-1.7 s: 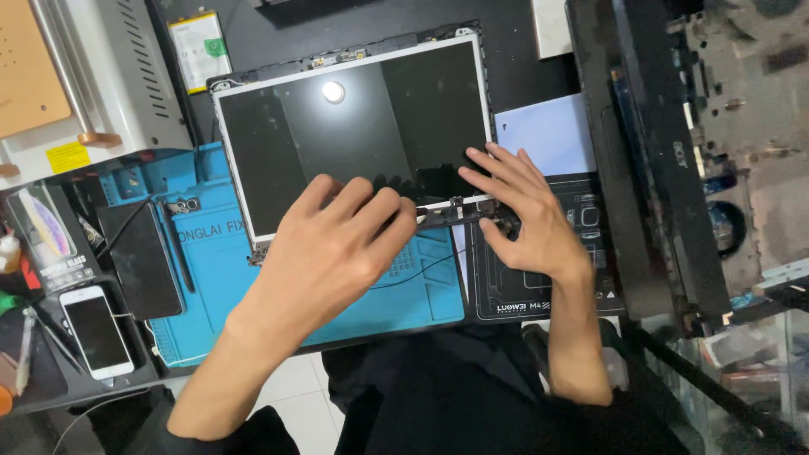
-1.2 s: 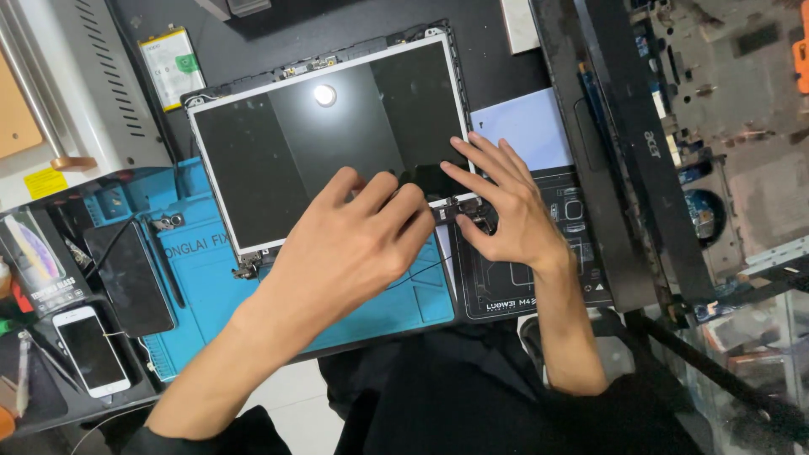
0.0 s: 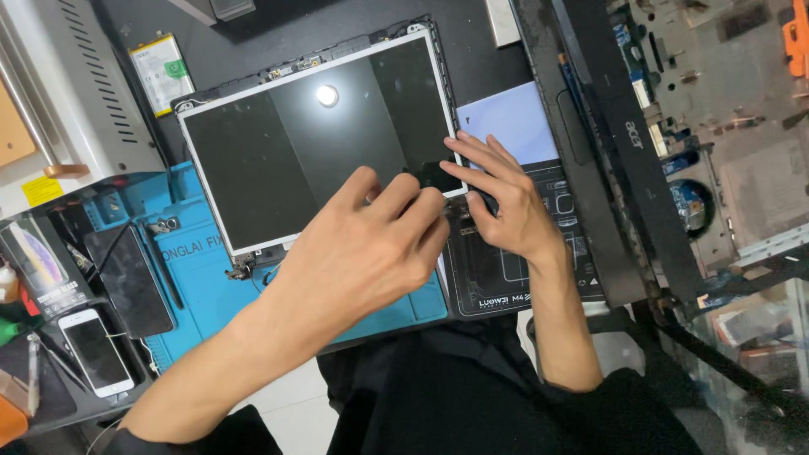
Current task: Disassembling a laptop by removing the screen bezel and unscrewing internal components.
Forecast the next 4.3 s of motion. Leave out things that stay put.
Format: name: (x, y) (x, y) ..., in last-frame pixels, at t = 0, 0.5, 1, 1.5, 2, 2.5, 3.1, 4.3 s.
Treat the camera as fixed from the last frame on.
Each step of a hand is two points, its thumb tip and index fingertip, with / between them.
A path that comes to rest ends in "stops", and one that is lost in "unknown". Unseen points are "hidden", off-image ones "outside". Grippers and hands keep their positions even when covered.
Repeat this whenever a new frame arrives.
black-handled precision screwdriver: hidden hidden hidden (362, 218) (390, 219) hidden hidden hidden
left hand: (408, 238)/(406, 231) (416, 241)/(414, 234) (420, 246)/(422, 235) (428, 241)/(426, 228) (435, 240)/(441, 209) (439, 243)/(443, 212) (445, 241)/(454, 206) (370, 207)/(340, 209)
right hand: (473, 192)/(442, 166) (475, 193)/(443, 165) (475, 194)/(445, 165) (473, 195)/(443, 166) (471, 197)/(445, 166) (462, 201)/(443, 166) (456, 204)/(444, 167) (458, 194)/(454, 176)

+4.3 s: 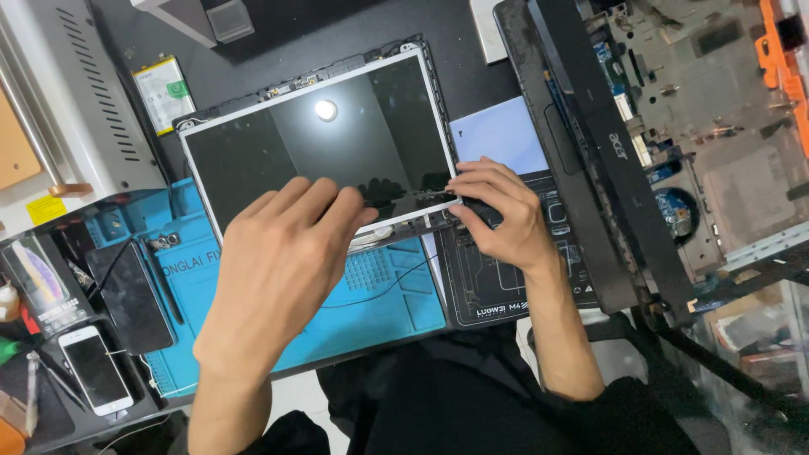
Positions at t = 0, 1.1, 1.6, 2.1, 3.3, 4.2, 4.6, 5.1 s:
black-handled precision screwdriver: hidden hidden hidden (365, 198) (392, 209) hidden hidden (475, 170)
left hand: (368, 218)/(339, 222) (380, 221)/(362, 213) (377, 230)/(389, 204) (366, 220)/(373, 196) (381, 231)/(389, 213) (446, 240)/(440, 225) (455, 242)/(454, 212) (451, 243)/(446, 208)
right hand: (456, 204)/(451, 187) (468, 194)/(456, 174) (465, 186)/(450, 176) (465, 187)/(452, 177) (474, 184)/(456, 167) (465, 194)/(450, 169) (461, 198)/(450, 170) (460, 199)/(450, 171)

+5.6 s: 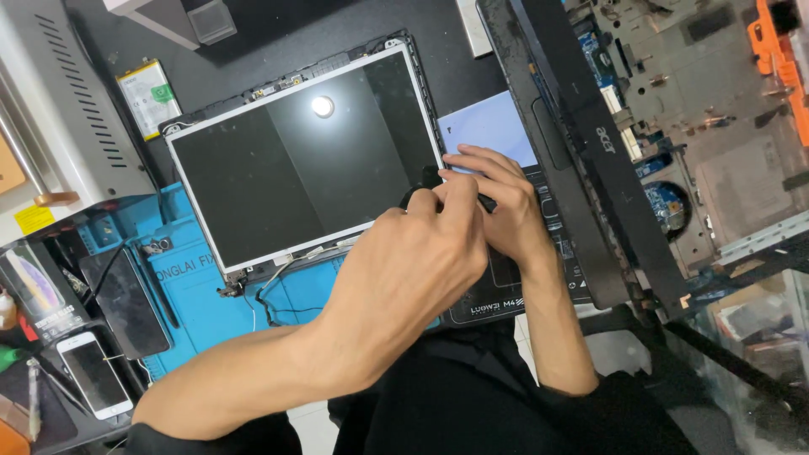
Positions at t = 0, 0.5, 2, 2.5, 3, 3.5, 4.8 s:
black-handled precision screwdriver: (463, 172) (459, 171) (353, 221) (342, 224) (336, 206) (273, 101) (337, 8)
left hand: (439, 242)/(433, 216) (442, 242)/(434, 217) (349, 224)/(321, 228) (331, 233)/(319, 221) (320, 217)/(307, 205) (262, 110)/(243, 112) (314, 18)/(313, 7)
right hand: (457, 198)/(445, 170) (455, 199)/(443, 171) (460, 187)/(450, 176) (446, 199)/(450, 191) (434, 199)/(432, 187) (396, 134)/(389, 90) (387, 138)/(385, 90)

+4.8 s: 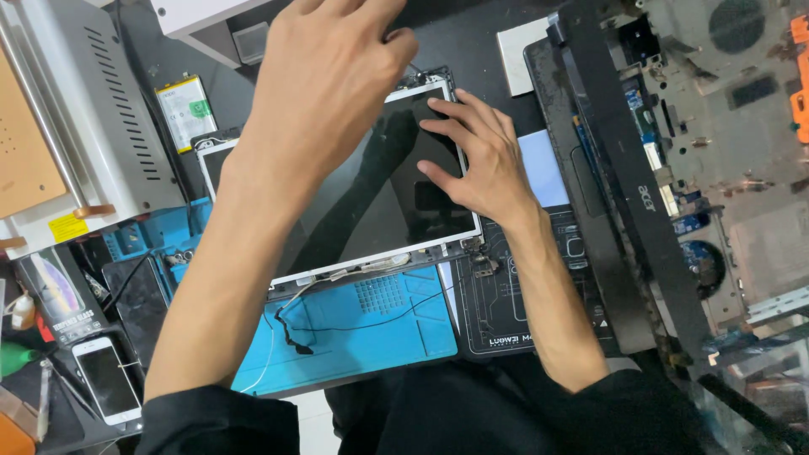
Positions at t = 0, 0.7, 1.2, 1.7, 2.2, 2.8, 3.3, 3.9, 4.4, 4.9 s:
left hand: (380, 65)/(380, 55) (402, 21)/(405, 25) (428, 8)/(422, 18) (435, 8)/(430, 26) (431, 9)/(427, 18) (427, 20)/(423, 27) (421, 28)/(418, 43) (417, 30)/(416, 40) (418, 37)/(418, 36) (393, 43)/(390, 36)

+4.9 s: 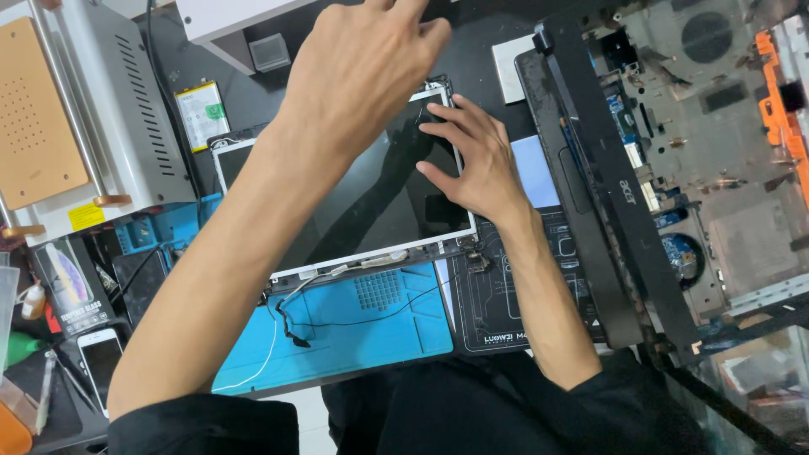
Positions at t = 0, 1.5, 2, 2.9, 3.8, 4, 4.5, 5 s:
black-handled precision screwdriver: hidden (255, 231) (138, 191) (130, 162) (142, 153) (156, 154) (160, 153) (151, 139)
laptop screen assembly: (345, 183) (345, 183) (345, 183) (345, 183) (345, 183) (345, 183) (354, 200) (356, 205)
left hand: (399, 49)/(397, 42) (247, 235)/(232, 231) (132, 197)/(120, 209) (125, 172)/(122, 170) (121, 144)/(116, 138) (142, 146)/(133, 142) (154, 148)/(142, 139) (147, 160)/(148, 159)
right hand: (422, 169)/(425, 128) (348, 226)/(314, 203) (304, 246)/(288, 205) (285, 255)/(266, 208) (287, 252)/(266, 207) (279, 216)/(261, 159) (278, 197)/(270, 142) (282, 204)/(273, 151)

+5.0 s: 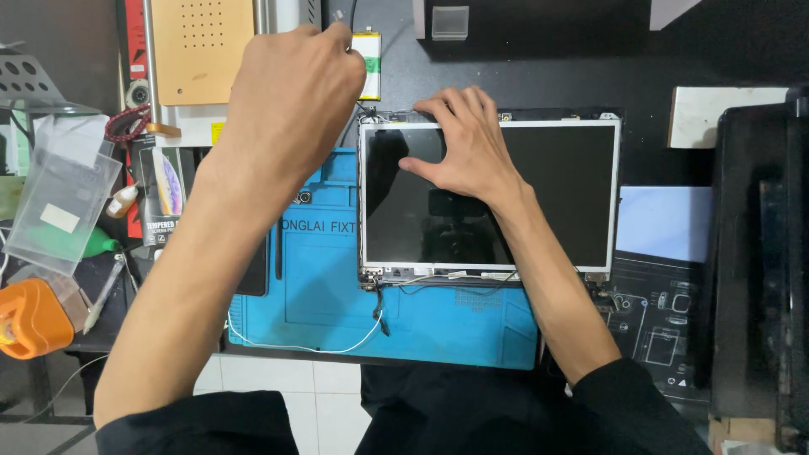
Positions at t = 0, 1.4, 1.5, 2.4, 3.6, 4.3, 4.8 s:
black-handled precision screwdriver: (344, 63) (351, 71) (350, 70) (350, 59) (348, 68) (347, 81) (349, 89)
left hand: (329, 83)/(331, 83) (327, 96)/(343, 74) (325, 96)/(338, 81) (325, 88)/(335, 75) stops

